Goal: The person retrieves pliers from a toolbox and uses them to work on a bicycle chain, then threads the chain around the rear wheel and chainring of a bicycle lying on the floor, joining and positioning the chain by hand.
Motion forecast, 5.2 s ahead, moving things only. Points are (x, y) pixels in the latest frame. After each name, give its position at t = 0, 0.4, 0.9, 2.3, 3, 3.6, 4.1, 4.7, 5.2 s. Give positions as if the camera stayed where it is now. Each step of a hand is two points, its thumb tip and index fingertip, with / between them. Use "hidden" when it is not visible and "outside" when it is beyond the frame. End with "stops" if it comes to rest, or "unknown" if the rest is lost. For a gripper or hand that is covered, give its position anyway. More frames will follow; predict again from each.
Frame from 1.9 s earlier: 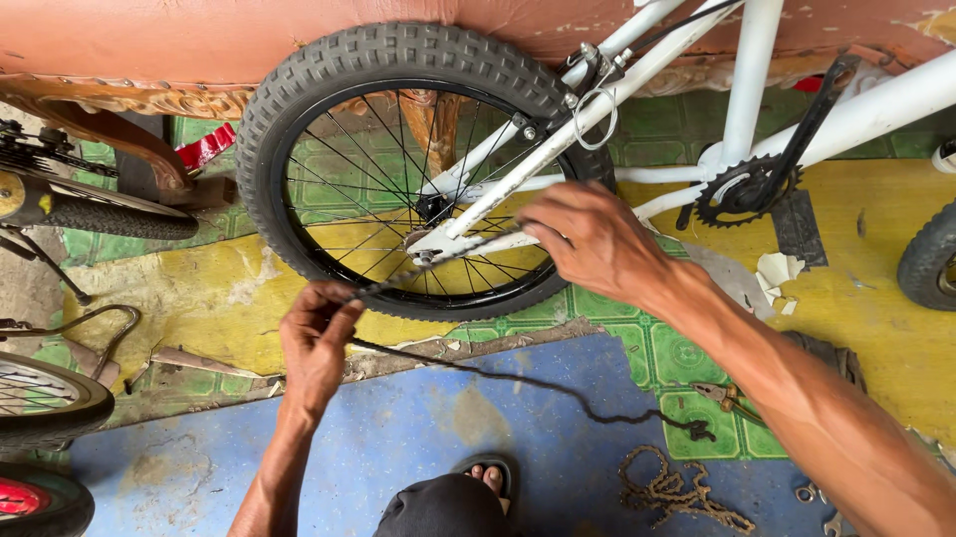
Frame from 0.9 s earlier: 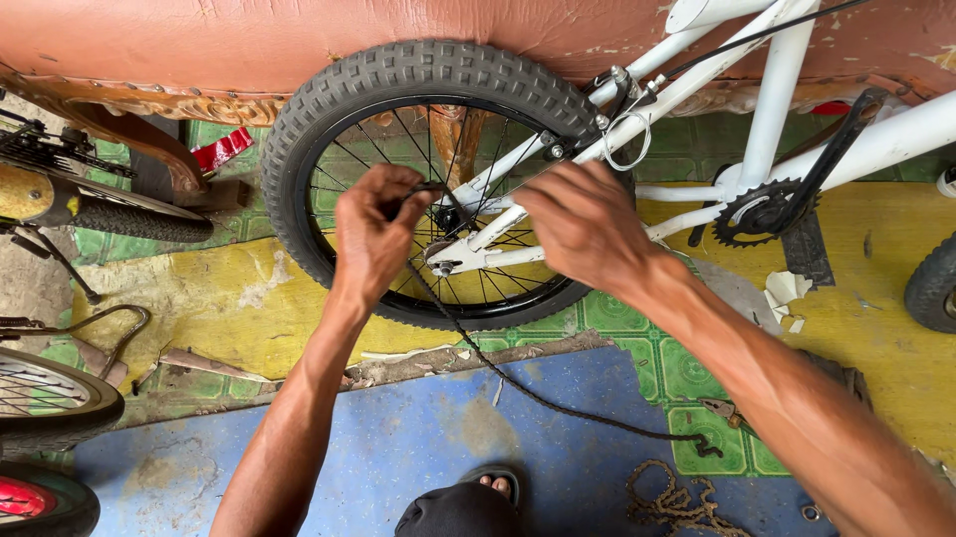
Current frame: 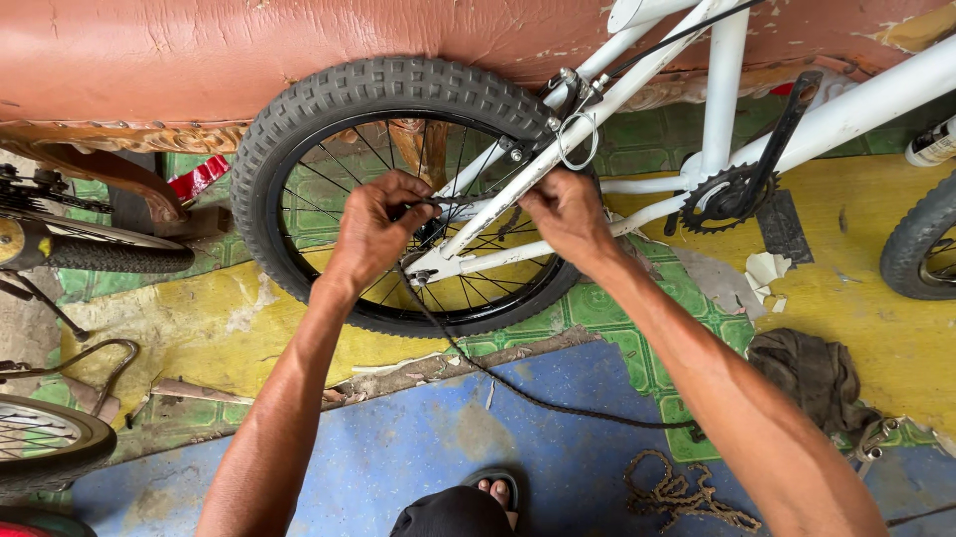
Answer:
black bicycle chain: (435, 319) (436, 317) (389, 309) (416, 295) (418, 283) (404, 261) (387, 238) (376, 238) (395, 253)
left hand: (429, 208)/(427, 196) (451, 210)/(443, 199) (393, 261)/(389, 258) (405, 265)/(404, 253) (412, 286)/(408, 267) (643, 202)/(653, 163) (640, 152)/(641, 144) (626, 153)/(624, 143) (657, 157)/(673, 133)
right hand: (523, 200)/(512, 189) (565, 192)/(571, 185) (597, 179)/(605, 163) (656, 193)/(657, 186) (653, 186)/(658, 177) (678, 176)/(676, 166) (691, 159)/(691, 143) (707, 183)/(714, 173) (699, 151)/(681, 117)

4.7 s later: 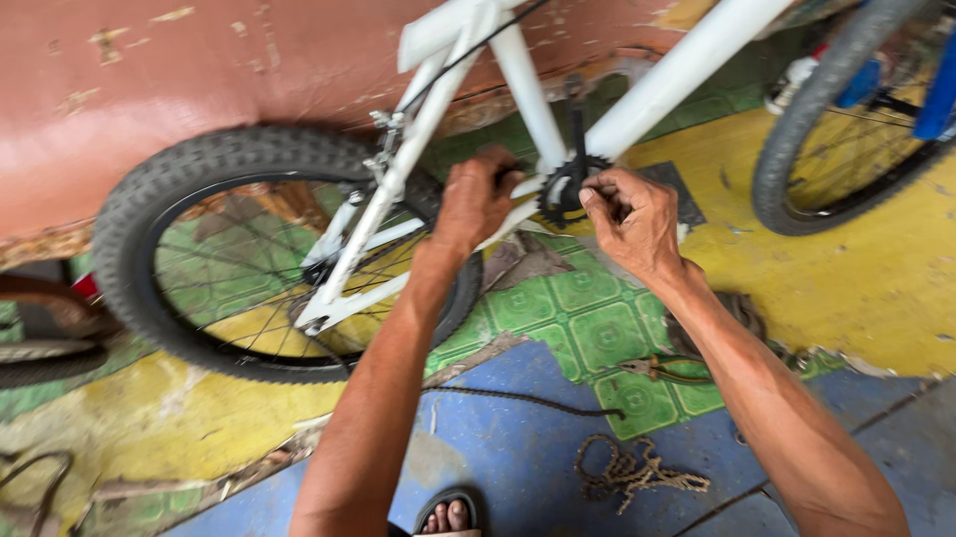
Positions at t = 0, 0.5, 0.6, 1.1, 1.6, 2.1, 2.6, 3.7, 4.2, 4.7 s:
black bicycle chain: (296, 309) (323, 317) (325, 314) (313, 295) (320, 289) (294, 289) (318, 277) (320, 266) (321, 270) (329, 263)
left hand: (518, 177)/(514, 168) (544, 176)/(551, 151) (551, 168)/(555, 150) (476, 242)/(482, 196) (347, 315)/(333, 307) (295, 296)/(304, 304) (324, 277)/(323, 271) (317, 274)/(313, 266) (318, 279)/(314, 271) (321, 271)/(318, 261)
right hand: (589, 192)/(593, 181) (573, 165)/(550, 139) (583, 157)/(561, 141) (578, 125)/(563, 117) (589, 130)/(575, 123) (584, 105)/(574, 99) (643, 16)/(638, 6) (664, 105)/(635, 97) (666, 106)/(631, 105) (673, 93)/(656, 98)

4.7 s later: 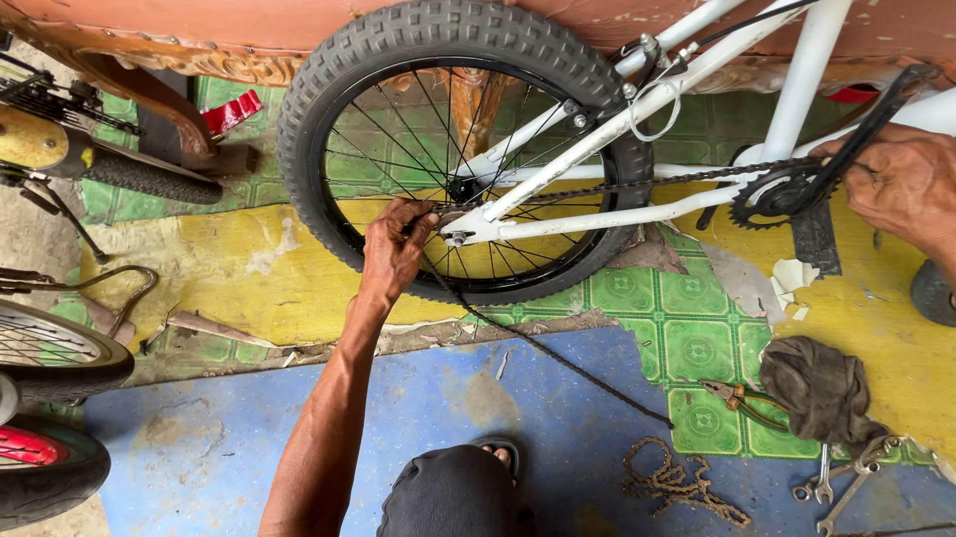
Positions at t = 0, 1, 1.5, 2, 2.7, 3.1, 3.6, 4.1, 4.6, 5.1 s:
black bicycle chain: (439, 210) (437, 216) (436, 220) (427, 212) (394, 200) (423, 206) stops
left hand: (434, 217)/(432, 205) (423, 229)/(421, 218) (429, 239)/(427, 225) (440, 250)/(425, 232) (375, 205)/(377, 207) (406, 207)/(405, 209) (401, 210)/(400, 205) (406, 210)/(404, 206) stops
right hand: (855, 161)/(831, 160) (842, 158)/(819, 153) (834, 163)/(824, 162) (831, 155)/(805, 151) (845, 132)/(839, 124) (864, 145)/(856, 137) (875, 130)/(861, 122) (872, 137)/(859, 138) (892, 137)/(878, 138) (869, 135)/(857, 138)

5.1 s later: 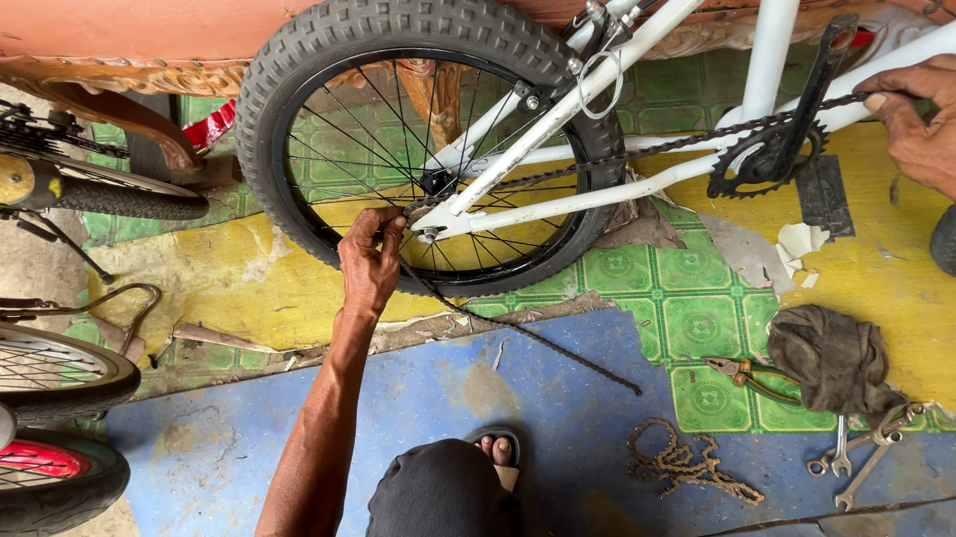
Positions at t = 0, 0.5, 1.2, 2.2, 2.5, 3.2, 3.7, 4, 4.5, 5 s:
black bicycle chain: (412, 207) (425, 206) (429, 196) (401, 183) (463, 143) (458, 149) (447, 149) (466, 278) (429, 147) (439, 143)
left hand: (401, 218)/(398, 212) (395, 228)/(416, 198) (396, 223)/(412, 191) (617, 193)/(629, 130) (698, 125)/(707, 68) (675, 110)/(707, 72) (632, 89)/(641, 74) (612, 97)/(615, 87) (621, 82)/(647, 61) (669, 112)/(720, 67)
right hand: (874, 94)/(861, 98) (886, 58)/(867, 63) (881, 97)/(872, 78) (810, 109)/(797, 91) (787, 88)/(779, 72) (777, 59)/(767, 46) (756, 60)/(750, 54) (729, 69)/(719, 63) (730, 96)/(722, 87) (740, 99)/(735, 81)

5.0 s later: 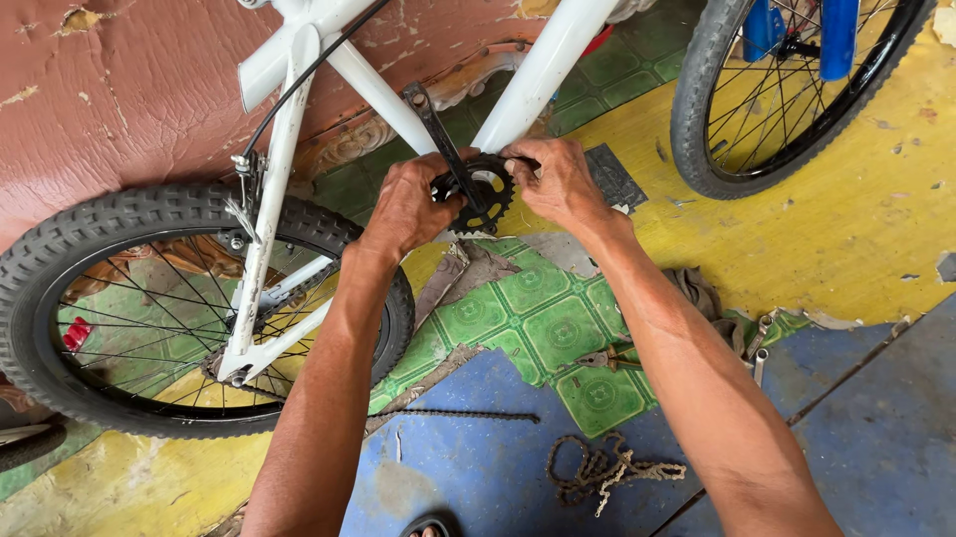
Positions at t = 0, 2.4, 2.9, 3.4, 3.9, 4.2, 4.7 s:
black bicycle chain: (276, 309) (390, 368) (371, 355) (287, 356) (274, 356) stops
right hand: (515, 164)/(504, 153) (615, 368)/(611, 365) (570, 303)/(567, 295) (582, 304)/(578, 296) (581, 301)/(577, 293) (583, 306)/(579, 301) (588, 305)/(585, 300)

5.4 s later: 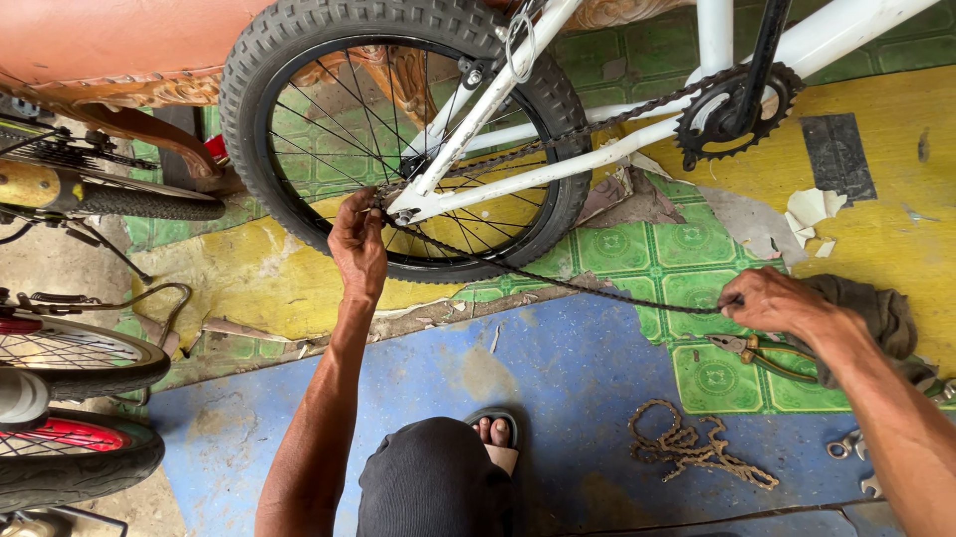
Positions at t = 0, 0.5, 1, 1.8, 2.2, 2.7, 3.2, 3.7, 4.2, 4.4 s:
black bicycle chain: (393, 222) (395, 222) (392, 194) (402, 207) (400, 206) (404, 199) (403, 195) (400, 194) (394, 200) (394, 200)
left hand: (374, 211)/(373, 189) (382, 204)/(378, 188) (380, 195)/(386, 185) (394, 207)/(396, 178) (385, 215)/(405, 175) (399, 199)/(405, 175) (396, 196)/(399, 186) (393, 193)/(395, 188) (386, 200)/(386, 200) (389, 205)/(391, 204)
right hand: (727, 313)/(721, 310) (824, 97)/(829, 64) (836, 75)/(812, 63) (832, 71)/(814, 67) (842, 73)/(826, 77) (842, 67)/(829, 71) (842, 68)/(829, 73) (835, 66)/(820, 68) (823, 62)/(798, 61) (814, 60)/(789, 60)

